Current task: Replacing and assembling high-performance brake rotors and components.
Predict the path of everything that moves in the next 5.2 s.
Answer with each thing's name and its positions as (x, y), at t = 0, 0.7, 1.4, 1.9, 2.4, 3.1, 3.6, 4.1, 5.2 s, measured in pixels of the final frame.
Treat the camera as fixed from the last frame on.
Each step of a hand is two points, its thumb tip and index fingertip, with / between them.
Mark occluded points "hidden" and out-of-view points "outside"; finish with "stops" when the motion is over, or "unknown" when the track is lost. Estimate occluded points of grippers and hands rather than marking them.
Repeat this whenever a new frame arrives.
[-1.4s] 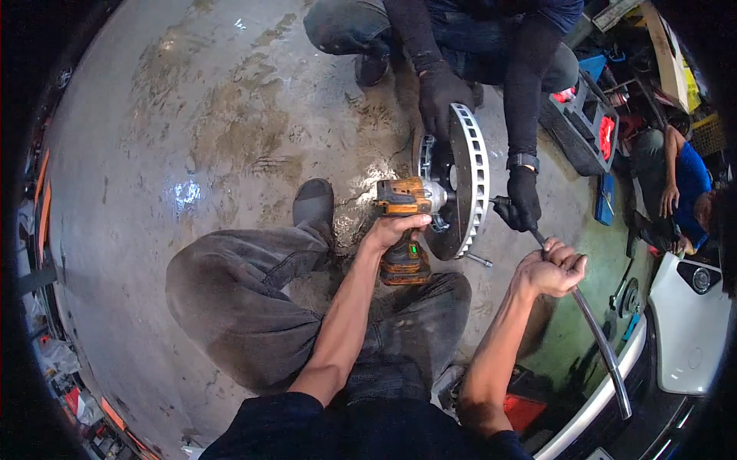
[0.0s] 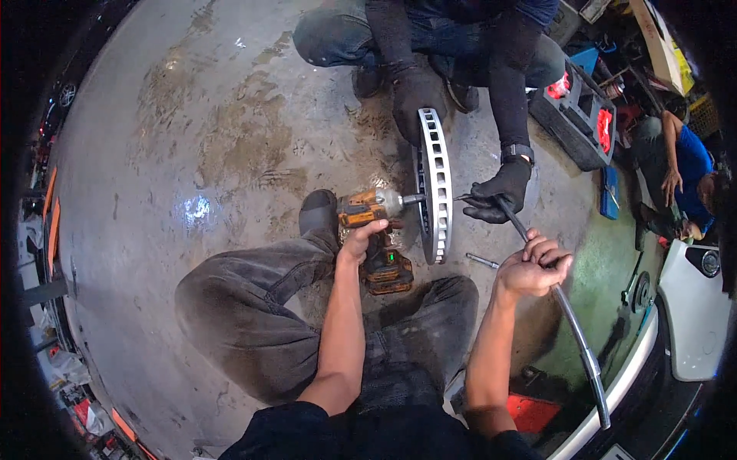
orange cordless impact wrench: (373, 230) (349, 254) (381, 264) (355, 238) (367, 239) (389, 210) (394, 213) (381, 219) (381, 215)
long chrome breaker bar: (564, 301) (549, 293) stops
vented drilled brake rotor: (433, 186) (433, 186) (433, 186) (433, 186) (433, 186) (413, 159) (414, 157) (423, 164) (427, 165)
left hand: (383, 224)/(386, 212) (314, 252)/(364, 226) (392, 286)/(390, 258) (355, 223)/(361, 218) (383, 233)/(381, 226) (401, 223)/(403, 201) (407, 223)/(411, 200) (396, 208)/(404, 209) (387, 201)/(393, 199)
right hand: (572, 260)/(547, 263) (488, 261)/(480, 248) (473, 303)/(469, 303) (498, 391)/(494, 393) (460, 266)/(482, 257) (444, 157)/(449, 159) (442, 160)/(451, 170) (419, 165)/(437, 163) (419, 162)/(433, 157)

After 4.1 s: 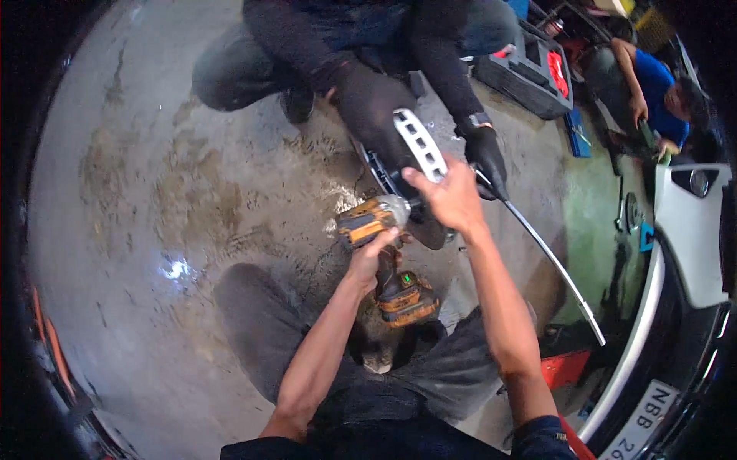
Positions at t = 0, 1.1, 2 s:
vented drilled brake rotor: (412, 172) (415, 171) (421, 185)
left hand: (395, 229)/(401, 227) (381, 225)/(384, 220) (387, 231)/(389, 228)

